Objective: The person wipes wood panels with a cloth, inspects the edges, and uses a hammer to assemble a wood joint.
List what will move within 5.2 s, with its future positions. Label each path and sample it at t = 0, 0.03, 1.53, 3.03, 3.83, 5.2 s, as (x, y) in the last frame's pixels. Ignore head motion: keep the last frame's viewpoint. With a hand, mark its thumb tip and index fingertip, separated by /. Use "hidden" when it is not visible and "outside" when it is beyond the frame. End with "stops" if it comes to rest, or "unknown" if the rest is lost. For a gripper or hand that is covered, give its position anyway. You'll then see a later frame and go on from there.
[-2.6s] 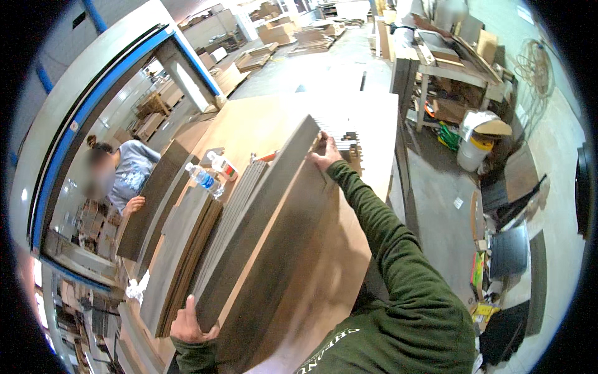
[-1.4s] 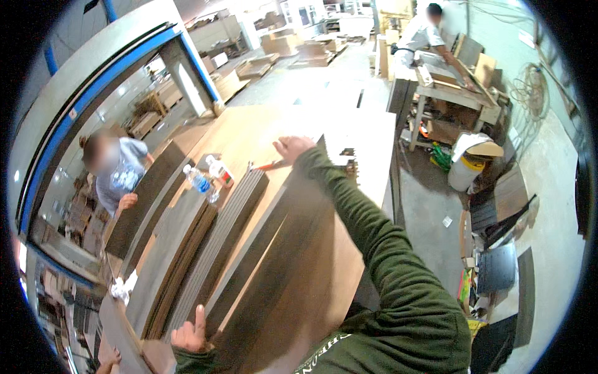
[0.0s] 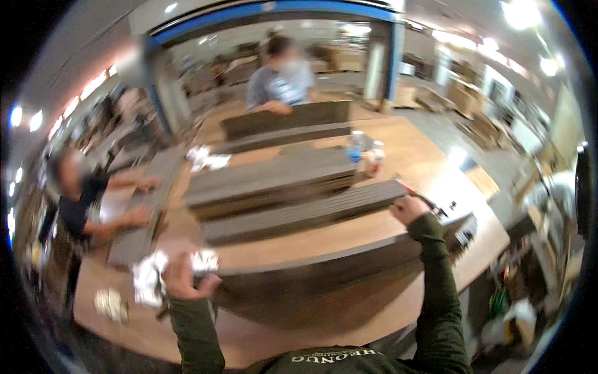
gray wooden cabinet door panel: (322, 279) (314, 278) (270, 275) (351, 266) (375, 305) (411, 273)
left hand: (212, 280)/(188, 257) (191, 276)/(165, 259) (217, 275)/(198, 262) (225, 274)/(221, 255) (252, 356)/(262, 334) (377, 278)/(370, 254)
right hand: (390, 206)/(398, 210) (390, 206)/(399, 208) (263, 273)/(271, 252) (364, 255)/(368, 241) (435, 314)/(425, 309) (394, 311)/(392, 305)

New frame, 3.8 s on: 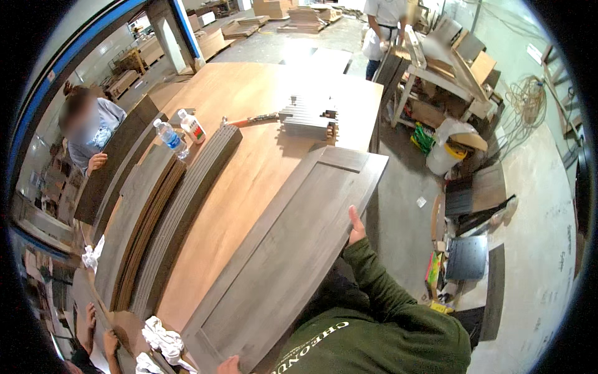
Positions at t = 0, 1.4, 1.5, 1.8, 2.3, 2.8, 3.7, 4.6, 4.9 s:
gray wooden cabinet door panel: (285, 252) (281, 205) (284, 216) (270, 251) (252, 304) (224, 330) (210, 301) (230, 285) (234, 300)
left hand: (256, 372)/(239, 352) (245, 245)/(213, 236) (264, 246)/(217, 247) (261, 235)/(236, 226) (219, 324)/(192, 315) (185, 362)/(168, 369) (235, 342)/(209, 357) (215, 364)/(221, 362) outside
right hand: (350, 210)/(338, 211) (307, 243)/(303, 236) (317, 213)/(314, 203) (342, 133)/(352, 113) (306, 183)/(288, 159) (300, 195)/(295, 166) (199, 307)/(176, 277) (201, 316)/(179, 288) (212, 322)/(192, 301)

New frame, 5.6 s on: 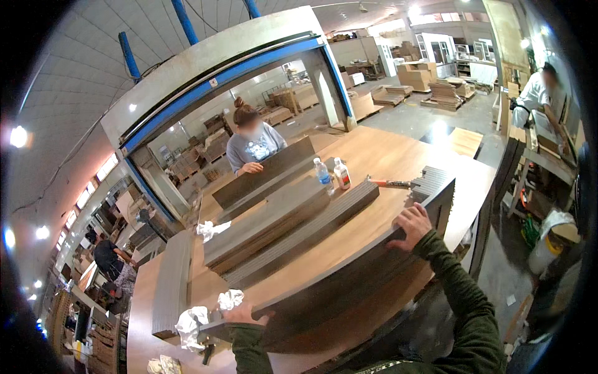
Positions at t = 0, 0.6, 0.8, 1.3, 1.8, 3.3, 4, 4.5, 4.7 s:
gray wooden cabinet door panel: (341, 290) (366, 289) (385, 280) (374, 278) (353, 281) (368, 265) (352, 278) (348, 292) (339, 294)
left hand: (278, 314)/(260, 305) (355, 280)/(332, 270) (364, 270)/(342, 260) (369, 267)/(348, 258) (363, 267)/(345, 254) (388, 249)/(375, 230) (396, 237)/(388, 222) (372, 263)/(361, 243) (325, 295)/(308, 275)
right hand: (391, 244)/(398, 223) (439, 212)/(454, 195) (464, 205)/(460, 199) (430, 205)/(436, 192) (429, 226)/(427, 219) (415, 240)/(417, 226) (425, 221)/(427, 205) (411, 245)/(421, 226) (407, 256)/(416, 234)

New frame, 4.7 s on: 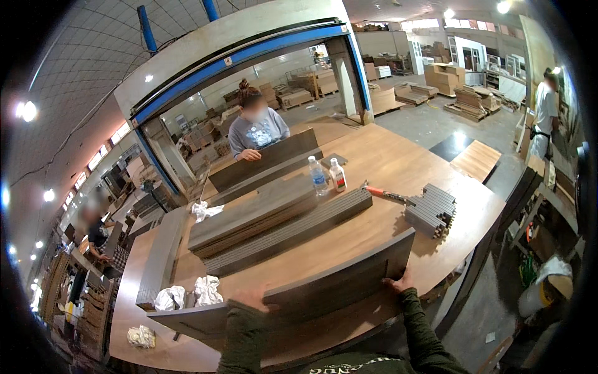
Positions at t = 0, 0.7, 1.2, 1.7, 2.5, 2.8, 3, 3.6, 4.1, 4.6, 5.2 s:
gray wooden cabinet door panel: (299, 307) (274, 309) (271, 310) (297, 301) (306, 307) (302, 286) (293, 305) (284, 311) (291, 308) (287, 328) (305, 310)
left hand: (281, 307)/(269, 283) (284, 296)/(276, 283) (272, 300)/(263, 281) (276, 296)/(277, 284) (250, 318)/(253, 298) (210, 315)/(197, 295) (218, 320)/(215, 305) (166, 322)/(154, 321) (150, 326)/(161, 316) (164, 338)/(170, 330) (239, 328)/(221, 320)
right hand: (383, 281)/(399, 258) (392, 265)/(412, 244) (395, 264)/(415, 236) (385, 270)/(399, 244) (396, 275)/(411, 256) (382, 264)/(403, 238) (376, 263)/(400, 237) (412, 241)/(430, 221) (433, 237)/(445, 218) (425, 233)/(438, 217) (418, 241)/(423, 229)

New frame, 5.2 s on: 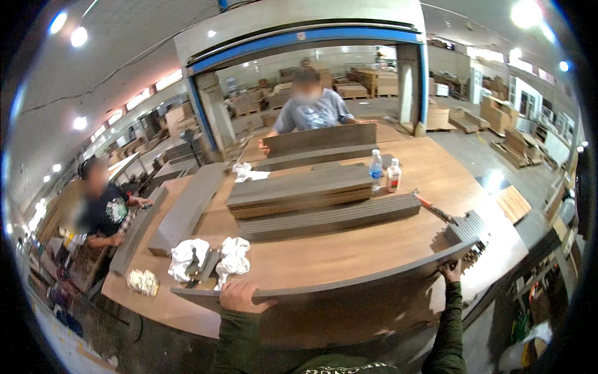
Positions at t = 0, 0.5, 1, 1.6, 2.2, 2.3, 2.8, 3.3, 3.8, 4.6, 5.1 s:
gray wooden cabinet door panel: (336, 297) (332, 298) (334, 285) (365, 285) (369, 288) (371, 283) (352, 289) (297, 303) (300, 338) (316, 338) (318, 348)
left hand: (275, 302)/(257, 289) (318, 293)/(301, 276) (315, 285)/(300, 264) (338, 288)/(313, 270) (363, 287)/(341, 269) (368, 284)/(341, 269) (358, 284)/(334, 268) (336, 291)/(327, 273) outside/(326, 359) (228, 328)/(213, 318) outside/(245, 358)
right hand: (449, 261)/(455, 252) (440, 258)/(466, 234) (432, 263)/(446, 247) (432, 262)/(446, 248) (420, 271)/(446, 248) (424, 275)/(448, 251) (431, 258)/(429, 254) (432, 300)/(427, 292) (380, 351)/(362, 348) (378, 353)/(368, 347) (377, 362)/(367, 351)

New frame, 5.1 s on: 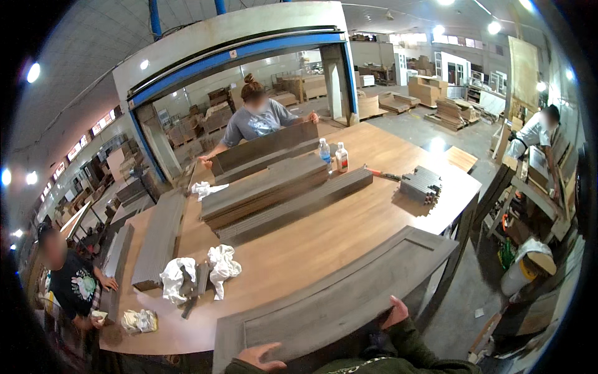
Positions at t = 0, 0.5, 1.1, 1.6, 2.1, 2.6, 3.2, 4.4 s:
gray wooden cabinet door panel: (336, 304) (322, 272) (301, 274) (353, 253) (362, 250) (426, 270) (462, 228) (468, 233)
left hand: (283, 365)/(275, 346) (248, 281)/(244, 273) (245, 250)/(235, 266) (245, 246)/(235, 246) (271, 241)/(259, 232) (301, 243)/(289, 221) (456, 188)/(452, 186) (467, 218)/(472, 208)
right hand: (392, 296)/(378, 293) (407, 238)/(403, 232) (412, 209)/(415, 203) (398, 222)/(403, 215) (400, 224)/(401, 224) (482, 289)/(473, 281) (476, 279)/(465, 285) (454, 245)/(447, 253)

